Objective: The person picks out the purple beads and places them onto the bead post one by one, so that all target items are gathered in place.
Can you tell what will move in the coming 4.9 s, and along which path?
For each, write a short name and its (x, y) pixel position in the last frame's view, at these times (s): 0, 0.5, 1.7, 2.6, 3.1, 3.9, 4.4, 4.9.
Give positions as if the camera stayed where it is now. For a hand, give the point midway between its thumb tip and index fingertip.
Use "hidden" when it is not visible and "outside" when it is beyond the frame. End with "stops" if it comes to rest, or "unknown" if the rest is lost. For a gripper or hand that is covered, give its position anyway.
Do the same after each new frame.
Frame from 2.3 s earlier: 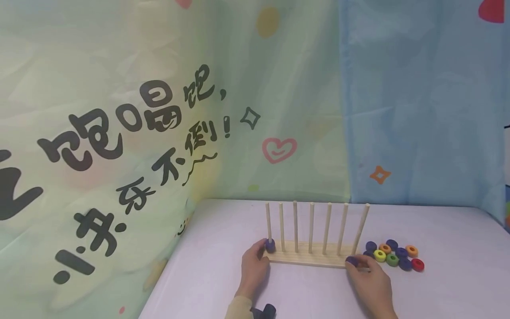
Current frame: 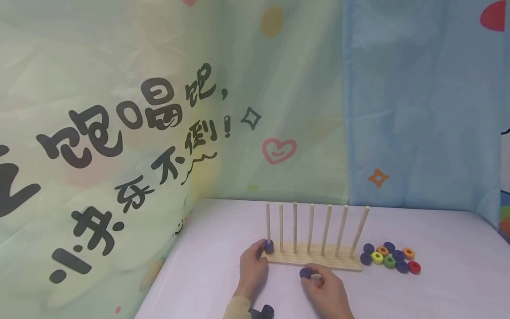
purple bead: (305, 273) (296, 261) (276, 231) (270, 209) (267, 203) (268, 205) (269, 240) (269, 240)
right hand: (309, 268) (300, 257) (281, 228) (276, 209) (273, 202) (273, 203) (275, 205) (279, 213)

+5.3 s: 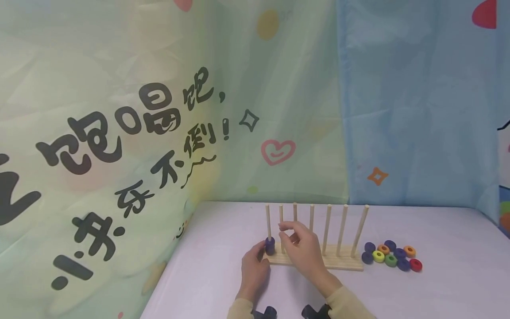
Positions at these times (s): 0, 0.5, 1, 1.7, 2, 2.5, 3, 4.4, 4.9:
right hand: (286, 228) (294, 245) (306, 257) (326, 258) (331, 257) (352, 253) (375, 252) (370, 254) (372, 256)

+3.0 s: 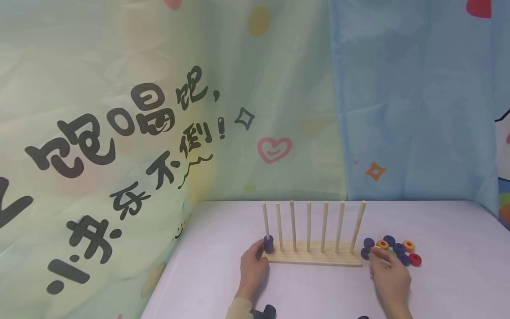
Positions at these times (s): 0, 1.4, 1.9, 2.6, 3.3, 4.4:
purple bead: (365, 253) (365, 254) (366, 257) (367, 260) (368, 258) (346, 256)
right hand: (374, 248) (369, 250) (371, 252) (372, 257) (373, 255) (349, 253)

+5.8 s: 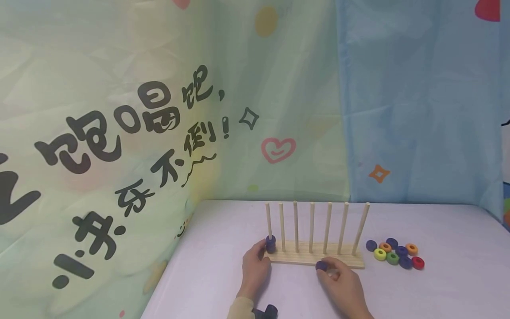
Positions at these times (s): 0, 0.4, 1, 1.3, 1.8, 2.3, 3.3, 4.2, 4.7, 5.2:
purple bead: (321, 266) (317, 267) (316, 263) (312, 258) (302, 248) (291, 239) (281, 218) (272, 204) stops
right hand: (324, 262) (320, 263) (319, 259) (315, 255) (305, 245) (294, 236) (285, 216) (276, 203) stops

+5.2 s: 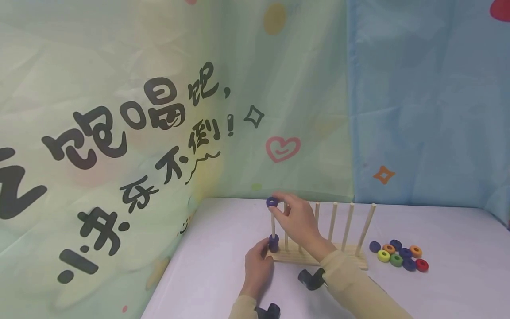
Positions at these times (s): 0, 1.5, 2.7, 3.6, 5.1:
purple bead: (273, 202) (273, 234) stops
right hand: (277, 201) (293, 213) (331, 246) (363, 251) (414, 258)

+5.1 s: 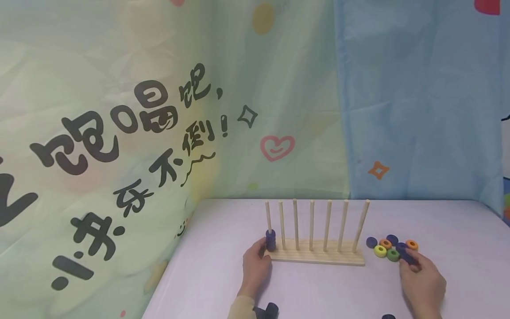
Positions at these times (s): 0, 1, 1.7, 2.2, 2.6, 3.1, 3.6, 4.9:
purple bead: (407, 259) (402, 264) (401, 258) (384, 255) (377, 255) (360, 256) (355, 256) (335, 262)
right hand: (411, 253) (407, 261) (406, 256) (390, 253) (381, 252) (364, 253) (359, 254) (337, 257)

